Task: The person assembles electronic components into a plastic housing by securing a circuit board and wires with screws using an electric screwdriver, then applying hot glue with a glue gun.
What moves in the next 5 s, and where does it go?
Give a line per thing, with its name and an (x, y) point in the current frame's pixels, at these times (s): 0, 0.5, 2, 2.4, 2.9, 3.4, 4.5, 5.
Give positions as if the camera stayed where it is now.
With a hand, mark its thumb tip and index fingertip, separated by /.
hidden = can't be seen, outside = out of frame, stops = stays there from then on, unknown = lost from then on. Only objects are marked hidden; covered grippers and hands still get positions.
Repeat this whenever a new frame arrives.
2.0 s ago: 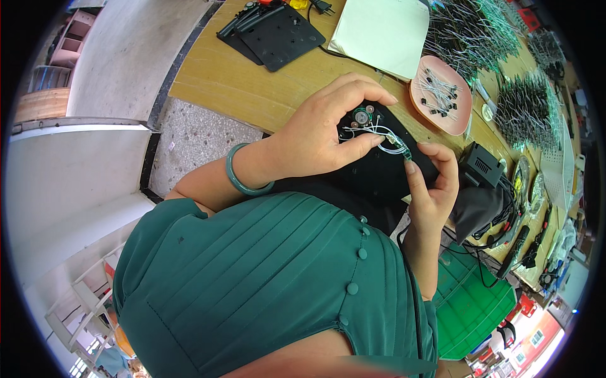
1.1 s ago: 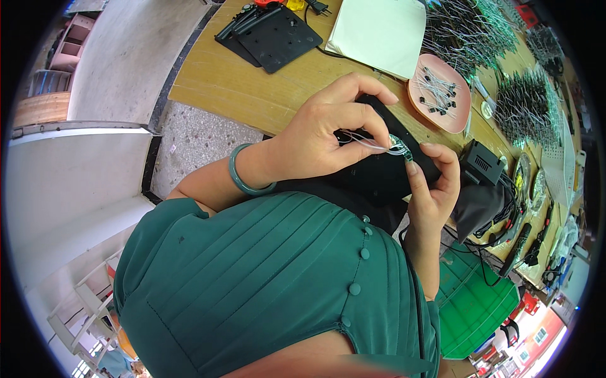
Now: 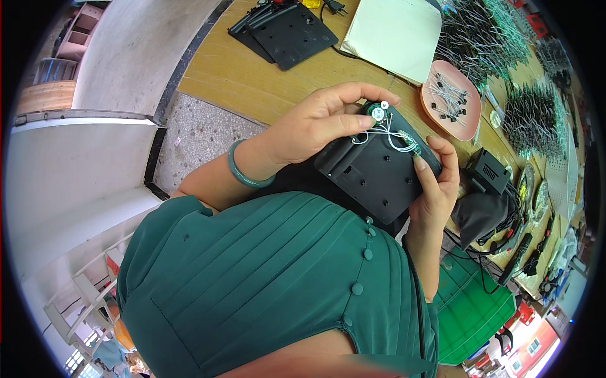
black plastic housing with green circuit board and white wires: (379, 162) (382, 162) (393, 163) (394, 161) (394, 162) (393, 163) (391, 169) (396, 176)
left hand: (367, 118)/(393, 101) (368, 138)/(393, 102) (381, 164)/(409, 103) (379, 152)/(393, 126) (389, 147)/(389, 141) (386, 151)/(386, 144) (378, 136)/(373, 131) (387, 144)/(398, 137)
right hand: (416, 159)/(429, 138) (415, 161)/(430, 140) (426, 164)/(437, 145) (426, 165)/(438, 147) (423, 165)/(438, 148) (423, 170)/(439, 154) (425, 175)/(437, 155) (427, 178)/(438, 160)

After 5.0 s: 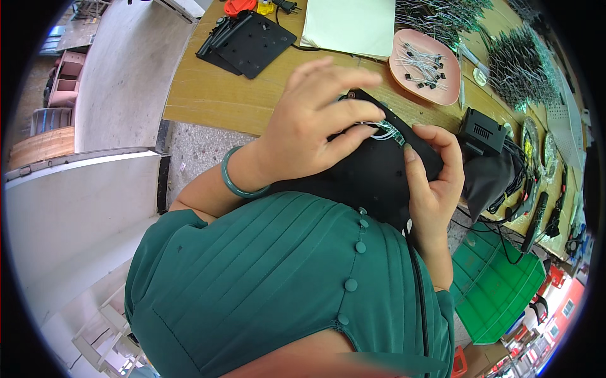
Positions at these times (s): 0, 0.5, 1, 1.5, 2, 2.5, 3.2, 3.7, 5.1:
black plastic housing with green circuit board and white wires: (375, 156) (383, 168) (374, 165) (365, 161) (369, 161) (417, 164) (405, 168) stops
black soldering gun with red trigger: (525, 191) (525, 191) (525, 191) (525, 191) (525, 191) (525, 191) (525, 196) (523, 232) (467, 185)
left hand: (359, 126)/(366, 115) (369, 131)/(376, 127) (366, 122)/(378, 104) (354, 124)/(360, 119) (365, 124)/(369, 121) (417, 142)/(422, 138) (412, 142)/(415, 136) stops
right hand: (410, 151)/(418, 130) (410, 156)/(419, 131) (407, 155)/(418, 128) (397, 149)/(404, 124) (400, 148)/(406, 126) (442, 160)/(453, 146) (519, 194)/(524, 205) (507, 250)/(513, 228) (446, 207)/(476, 193)

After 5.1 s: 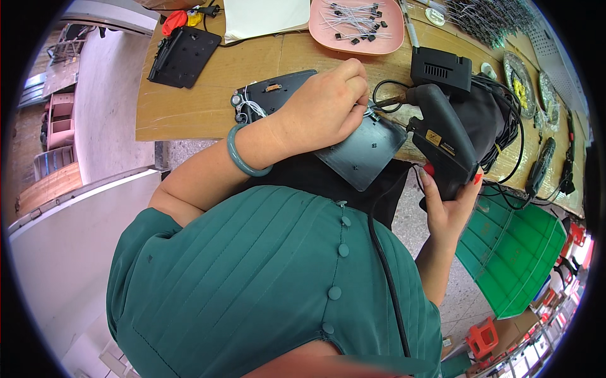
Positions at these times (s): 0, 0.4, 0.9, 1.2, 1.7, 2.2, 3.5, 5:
left hand: (361, 106)/(358, 102) (361, 106)/(358, 102) (360, 107)/(357, 101) (359, 108)/(356, 102) (361, 112)/(359, 104) (350, 125)/(365, 112) (349, 119)/(361, 107) (344, 125)/(359, 117)

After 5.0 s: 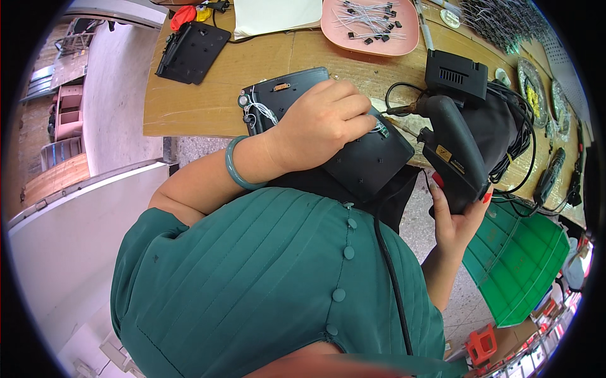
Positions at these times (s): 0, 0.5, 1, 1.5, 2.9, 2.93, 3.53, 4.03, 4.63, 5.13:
black plastic housing with green circuit board and white wires: (362, 150) (361, 152) (361, 152) (361, 153) (352, 146) (352, 147) (355, 145) (346, 131) (335, 145) (335, 145)
black soldering gun with red trigger: (454, 156) (453, 162) (451, 161) (469, 160) (450, 112) (450, 112) (451, 113) (475, 140) (444, 134) (459, 133)
black plastic housing with copper-colored part and white wires: (283, 97) (283, 97) (283, 97) (283, 97) (283, 97) (283, 97) (283, 97) (296, 66) stops
left hand: (355, 127)/(370, 119) (355, 134)/(370, 123) (354, 133)/(370, 123) (356, 132)/(372, 123) (333, 140)/(329, 105) (333, 141)/(329, 106) (334, 139)/(330, 110) (329, 106)/(333, 90) (330, 115)/(339, 105) (330, 114)/(341, 106)
right hand: (431, 187)/(467, 166) (431, 194)/(466, 172) (431, 192)/(465, 170) (441, 192)/(477, 171) (421, 147)/(442, 123) (421, 148)/(443, 123) (423, 147)/(446, 124) (437, 175)/(464, 152) (419, 169)/(453, 145) (429, 169)/(460, 148)

